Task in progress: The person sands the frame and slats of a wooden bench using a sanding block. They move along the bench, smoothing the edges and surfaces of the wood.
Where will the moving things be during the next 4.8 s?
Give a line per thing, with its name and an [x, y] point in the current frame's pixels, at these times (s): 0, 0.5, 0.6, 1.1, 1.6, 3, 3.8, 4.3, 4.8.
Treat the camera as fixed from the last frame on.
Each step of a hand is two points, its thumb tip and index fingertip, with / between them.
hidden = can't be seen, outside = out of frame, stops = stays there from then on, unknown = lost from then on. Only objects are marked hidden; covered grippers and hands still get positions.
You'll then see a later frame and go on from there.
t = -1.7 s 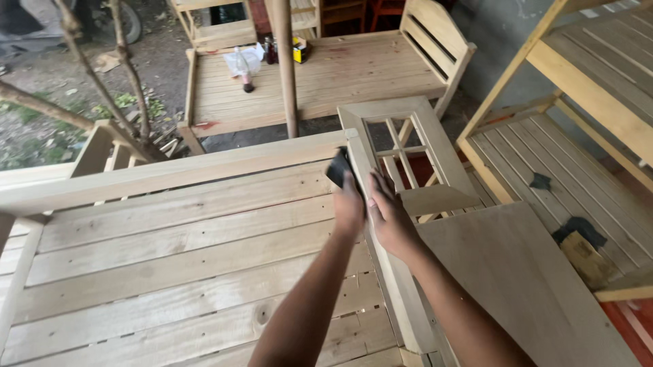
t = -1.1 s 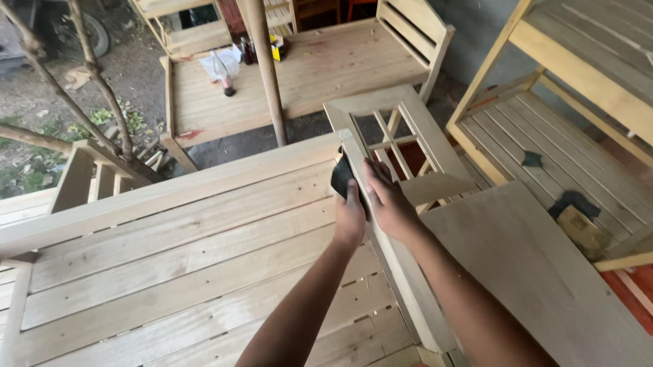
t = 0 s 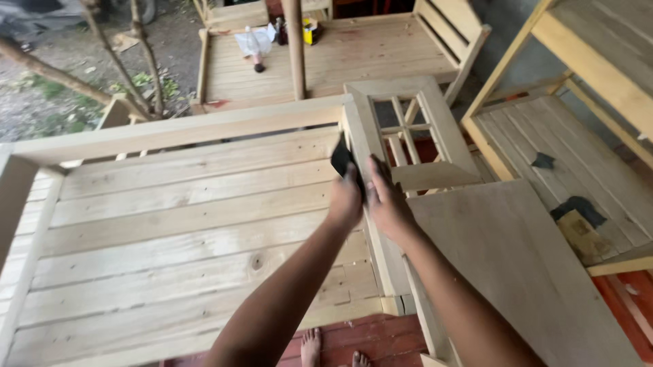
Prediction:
black sandpaper sheet with yellow backing: [343, 158] [343, 162] [351, 187] [349, 197] [350, 202] [362, 257] [361, 244] [376, 256] [370, 258]
left hand: [351, 164]/[367, 163] [348, 168]/[363, 177] [359, 199]/[370, 212] [356, 208]/[366, 209] [356, 209]/[366, 208] [362, 275]/[367, 262] [364, 263]/[365, 267] [367, 283]/[372, 249] [370, 281]/[375, 266]
right hand: [371, 187]/[372, 159] [367, 185]/[366, 156] [364, 181]/[364, 155] [367, 191]/[367, 165] [368, 189]/[369, 163] [357, 188]/[357, 160] [364, 192]/[365, 164] [385, 221]/[382, 197] [392, 244]/[374, 230]

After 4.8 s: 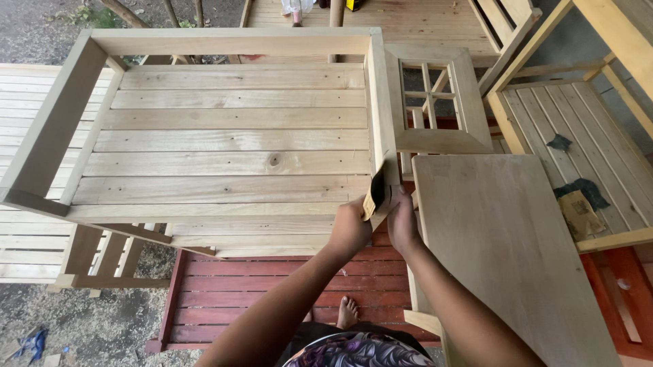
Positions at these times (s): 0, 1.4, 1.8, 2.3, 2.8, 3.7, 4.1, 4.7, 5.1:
black sandpaper sheet with yellow backing: [375, 192] [384, 195] [410, 186] [392, 208] [387, 190] [402, 169] [436, 144] [407, 210] [409, 186]
left hand: [372, 212]/[379, 199] [379, 219]/[374, 188] [401, 208]/[374, 175] [395, 209]/[362, 184] [398, 205]/[361, 183] [413, 200]/[380, 163] [424, 180]/[429, 171] [341, 166]/[341, 159] [344, 175]/[339, 166]
right hand: [399, 189]/[385, 176] [396, 182]/[380, 175] [406, 174]/[391, 165] [396, 179]/[380, 180] [391, 181]/[381, 183] [403, 179]/[391, 171] [480, 171]/[447, 151] [413, 200]/[406, 201] [411, 205]/[401, 206]

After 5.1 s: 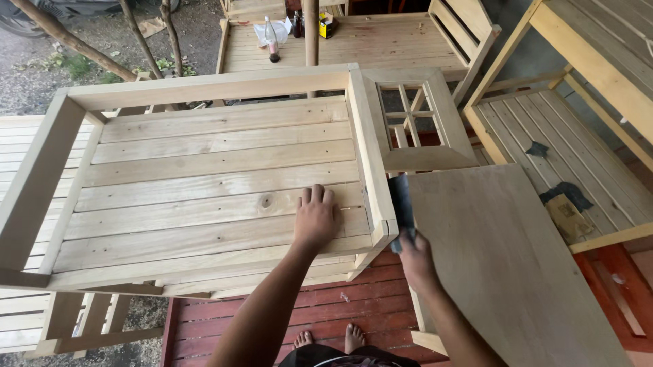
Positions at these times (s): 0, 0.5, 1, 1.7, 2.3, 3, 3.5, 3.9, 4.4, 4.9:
black sandpaper sheet with yellow backing: [401, 209] [402, 227] [403, 224] [408, 204] [398, 191] [395, 194] [395, 193] [393, 191] [385, 215] [349, 203]
left hand: [336, 206]/[330, 197] [335, 206]/[329, 196] [338, 208]/[330, 197] [346, 206]/[338, 197] [353, 206]/[344, 193] [354, 201]/[344, 191] [352, 201]/[342, 192] [351, 199]/[343, 189] [355, 199]/[344, 188] [287, 175]/[329, 181]
right hand: [405, 228]/[395, 229] [402, 245]/[397, 251] [397, 251]/[387, 264] [408, 228]/[401, 230] [409, 220]/[412, 204] [401, 224]/[403, 208] [399, 231]/[412, 206] [399, 236]/[402, 207] [409, 249]/[403, 223] [361, 232]/[357, 233]

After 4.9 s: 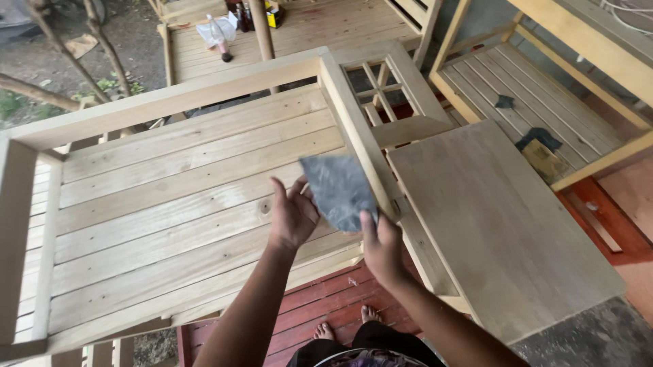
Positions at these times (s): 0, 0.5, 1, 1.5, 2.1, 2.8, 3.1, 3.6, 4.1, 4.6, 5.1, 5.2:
black sandpaper sheet with yellow backing: [340, 192] [369, 186] [365, 163] [370, 184] [353, 176] [243, 164] [271, 140] [124, 178] [111, 173] [120, 174] [182, 157] [221, 147]
left hand: [271, 176]/[315, 173] [360, 205]/[352, 168] [373, 196]/[360, 162] [369, 216]/[356, 178] [362, 205]/[347, 174] [249, 184]/[239, 152] [287, 151]/[290, 128] [152, 169]/[162, 151] [141, 159]/[132, 154] [144, 165]/[138, 156] [190, 161]/[193, 146] [228, 156]/[230, 139]
right hand: [358, 217]/[354, 220] [404, 165]/[391, 162] [383, 166]/[365, 161] [369, 163]/[356, 161] [350, 129]/[341, 122] [297, 153]/[301, 128] [306, 148]/[315, 124] [292, 149]/[297, 123] [254, 163]/[256, 135] [256, 164]/[256, 135] [253, 165]/[256, 134] [254, 164]/[260, 131]

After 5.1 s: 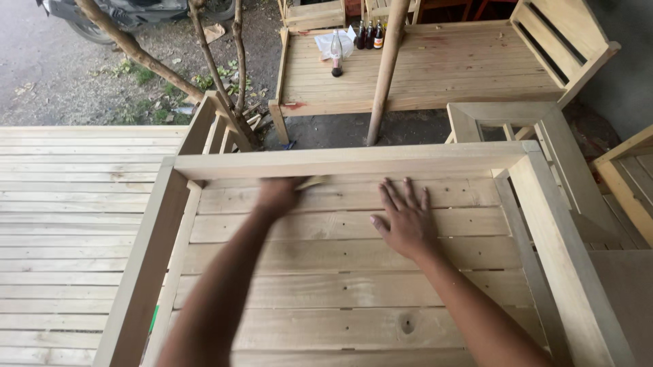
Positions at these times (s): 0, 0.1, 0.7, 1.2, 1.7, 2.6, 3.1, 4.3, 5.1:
black sandpaper sheet with yellow backing: [298, 183] [336, 182] [260, 189] [280, 185] [426, 179] [410, 184] [414, 184] [415, 187] [366, 184]
left hand: [304, 189]/[311, 174] [341, 193]/[347, 176] [266, 195]/[274, 178] [287, 193]/[294, 178] [435, 189]/[449, 170] [418, 194]/[436, 180] [426, 192]/[441, 173] [408, 206]/[423, 178] [389, 198]/[403, 183]
right hand: [372, 219]/[384, 185] [373, 217]/[388, 183] [391, 210]/[413, 187] [445, 205]/[464, 181] [452, 209]/[476, 184] [444, 215]/[480, 193] [442, 216]/[482, 196] [443, 211]/[481, 193] [440, 210]/[476, 190]

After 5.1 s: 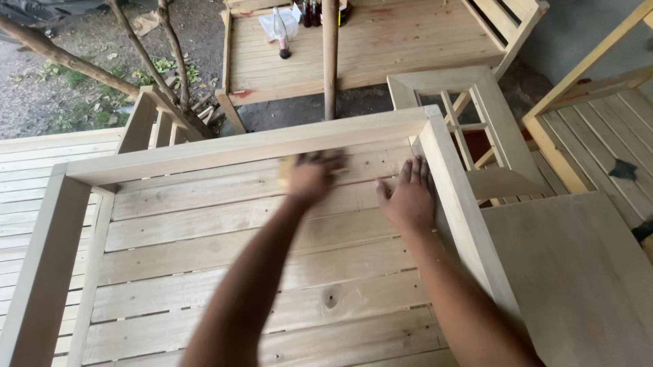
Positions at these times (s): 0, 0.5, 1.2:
black sandpaper sheet with yellow backing: [308, 166] [302, 168] [177, 186]
left hand: [332, 178]/[344, 161] [330, 171]/[336, 160] [204, 183]/[208, 175]
right hand: [380, 183]/[411, 160] [379, 184]/[408, 161] [398, 180]/[426, 155]

